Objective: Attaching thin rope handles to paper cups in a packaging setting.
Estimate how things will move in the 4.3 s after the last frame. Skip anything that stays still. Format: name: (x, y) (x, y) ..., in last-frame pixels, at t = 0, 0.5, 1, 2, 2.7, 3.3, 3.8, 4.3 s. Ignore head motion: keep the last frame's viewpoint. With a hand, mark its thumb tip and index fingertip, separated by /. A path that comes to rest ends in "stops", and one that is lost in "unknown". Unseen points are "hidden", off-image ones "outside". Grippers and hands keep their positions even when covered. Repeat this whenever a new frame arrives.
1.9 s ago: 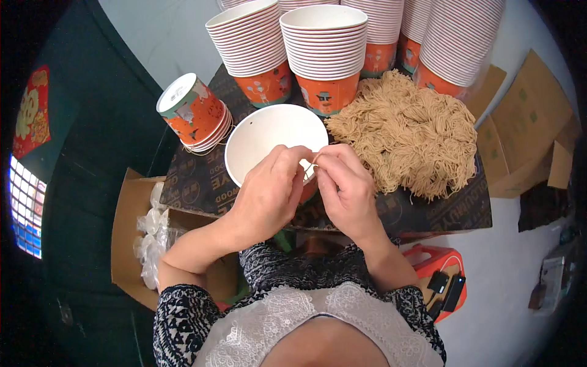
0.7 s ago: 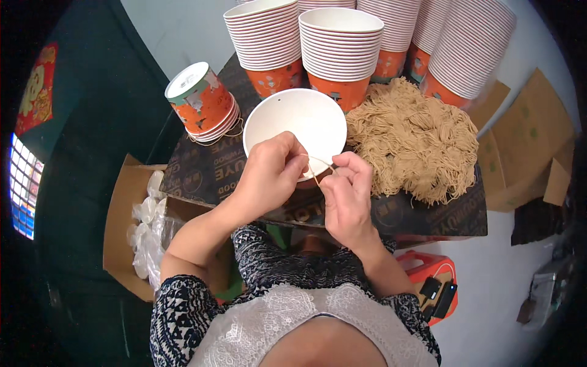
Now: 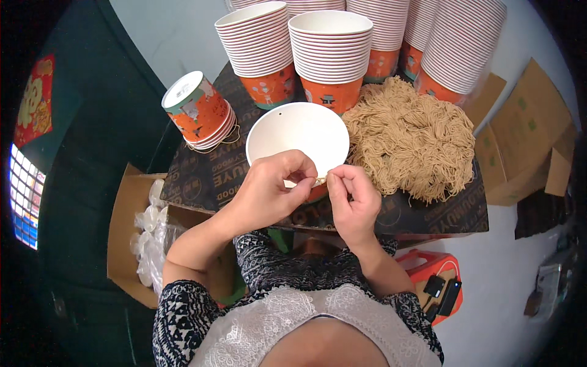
orange paper cup: (298, 142) (301, 140) (301, 138) (301, 142) (299, 148) (260, 130) (280, 142) (280, 142)
thin tan rope: (321, 181) (322, 180) (320, 181) (330, 188) (322, 193) (305, 210) (336, 171) (339, 155)
left hand: (308, 182)/(308, 178) (313, 181)/(310, 177) (313, 178)/(313, 176) (309, 181)/(308, 175) (253, 181)/(271, 162) (307, 129)/(301, 90) outside/(275, 334) outside
right hand: (328, 177)/(332, 174) (327, 178)/(331, 175) (323, 186)/(325, 180) (329, 192)/(332, 188) (346, 213)/(341, 209) (308, 276)/(292, 270) (386, 223)/(370, 223) (420, 196)/(353, 193)

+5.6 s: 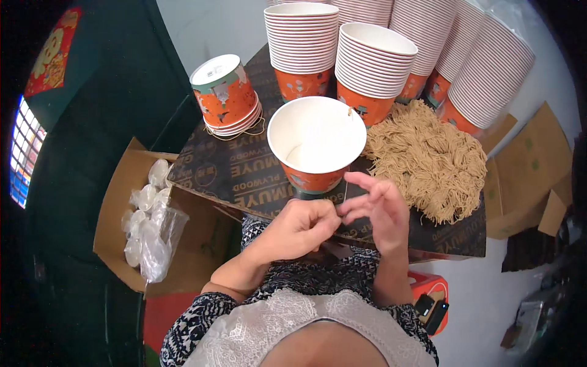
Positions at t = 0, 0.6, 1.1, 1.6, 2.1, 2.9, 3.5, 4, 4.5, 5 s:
orange paper cup: (316, 144) (316, 144) (325, 143) (319, 151) (314, 140) (319, 150) (319, 150) (319, 150) (319, 129) (317, 128)
thin tan rope: (347, 183) (371, 143) (383, 128) (400, 163) (344, 158) (328, 151) (325, 150) (344, 155) stops
left hand: (332, 211)/(326, 224) (247, 150)/(270, 126) (282, 171)/(290, 166) (319, 206)/(318, 200) (317, 186)/(330, 165) (293, 158)/(298, 153) (295, 156)/(299, 154) (324, 165)/(334, 159) (328, 169)/(332, 170) (330, 171)/(332, 171)
right hand: (363, 205)/(361, 202) (435, 169)/(427, 177) (470, 142)/(462, 145) (528, 245)/(513, 256) (366, 193)/(371, 195) (349, 187)/(351, 186) (346, 184)/(349, 183) (343, 180)/(346, 178) (338, 182)/(345, 179) (331, 186)/(341, 179)

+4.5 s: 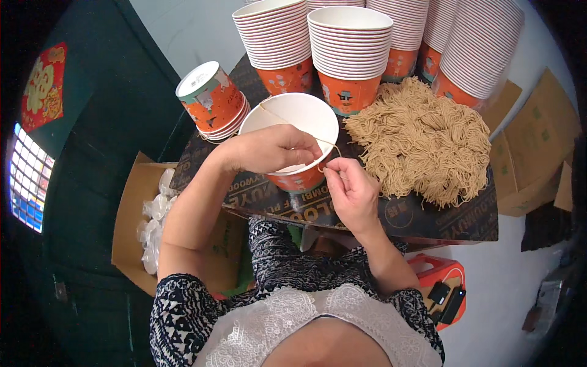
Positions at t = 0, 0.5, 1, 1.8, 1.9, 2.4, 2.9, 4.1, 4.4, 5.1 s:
orange paper cup: (295, 121) (294, 121) (295, 119) (295, 116) (295, 115) (289, 141) (289, 141) (289, 141) (289, 141) (291, 121)
thin tan rope: (328, 143) (329, 144) (329, 144) (332, 143) (332, 143) (316, 137) (323, 140) (310, 140) (308, 137) (333, 145)
left hand: (311, 160)/(318, 160) (313, 162)/(318, 162) (313, 164)/(319, 162) (316, 159)/(313, 161) (318, 159)/(312, 160) (305, 189)/(293, 192) (321, 201)/(316, 211) (310, 207)/(310, 210) (273, 166)/(276, 165) (316, 161)/(313, 161)
right hand: (325, 172)/(331, 168) (318, 177)/(326, 169) (324, 170)/(330, 168) (324, 176)/(329, 172) (326, 175)/(329, 172) (341, 181)/(338, 176) (327, 206)/(329, 199) (328, 177)/(335, 184) (325, 171)/(332, 176) (325, 175)/(332, 173)

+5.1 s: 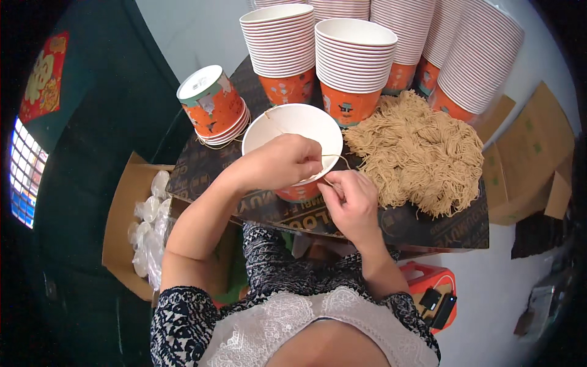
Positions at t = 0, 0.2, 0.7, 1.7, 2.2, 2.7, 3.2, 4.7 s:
orange paper cup: (295, 130) (294, 127) (302, 129) (309, 129) (306, 127) (307, 123) (307, 128) (297, 126)
left hand: (318, 171)/(315, 170) (317, 166)/(307, 170) (333, 165)/(325, 169) (342, 177)/(339, 174) (343, 179)/(342, 175) (342, 169)/(337, 163) (336, 173)/(335, 167) (321, 154)/(316, 154)
right hand: (326, 184)/(333, 183) (344, 185)/(348, 179) (351, 171)/(352, 163) (353, 177)/(356, 169) (353, 175)/(356, 170) (345, 179)/(350, 173) (349, 169)/(349, 163) (340, 180)/(343, 176)

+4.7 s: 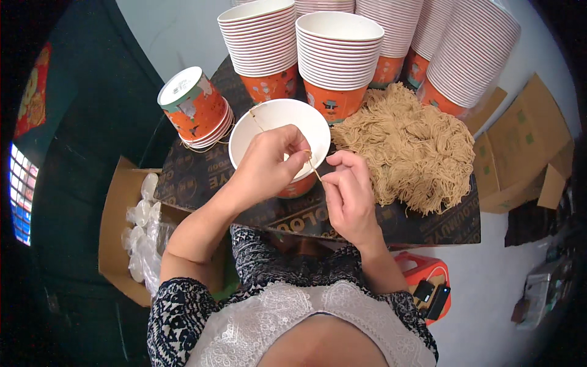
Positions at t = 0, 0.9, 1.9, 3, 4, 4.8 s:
orange paper cup: (280, 128) (290, 144) (291, 144) (293, 144) (295, 156) (166, 78)
thin tan rope: (310, 163) (309, 169) (303, 169) (305, 155) (296, 173) hidden
left hand: (305, 156)/(301, 156) (294, 187)/(295, 182) (299, 186)/(302, 184) (297, 188)/(298, 187) (245, 158)/(246, 158) (215, 63)/(206, 56)
right hand: (326, 182)/(329, 179) (320, 182)/(325, 179) (312, 187)/(315, 180) (323, 187)/(324, 186) (299, 231)/(299, 225) (368, 200)/(361, 202)

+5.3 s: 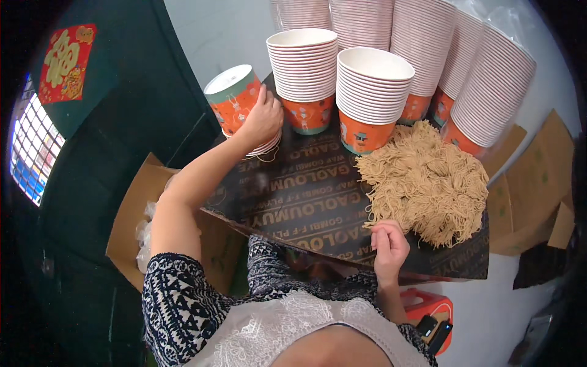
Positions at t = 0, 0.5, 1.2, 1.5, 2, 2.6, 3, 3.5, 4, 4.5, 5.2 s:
orange paper cup: (237, 99) (227, 116) stops
orange paper cup: (376, 65) (376, 65) (384, 66) (387, 67) (388, 64) (403, 64) (312, 136) (302, 163) (304, 169) stops
left hand: (277, 118)/(271, 106) (281, 149)/(275, 144) (384, 81)/(375, 80) (379, 81)/(373, 81) (377, 68)/(378, 65) (372, 44)/(378, 32) (299, 162)/(308, 152) (298, 190)/(303, 181) (258, 180)/(277, 165) (251, 179)/(267, 168) (255, 186)/(268, 172)

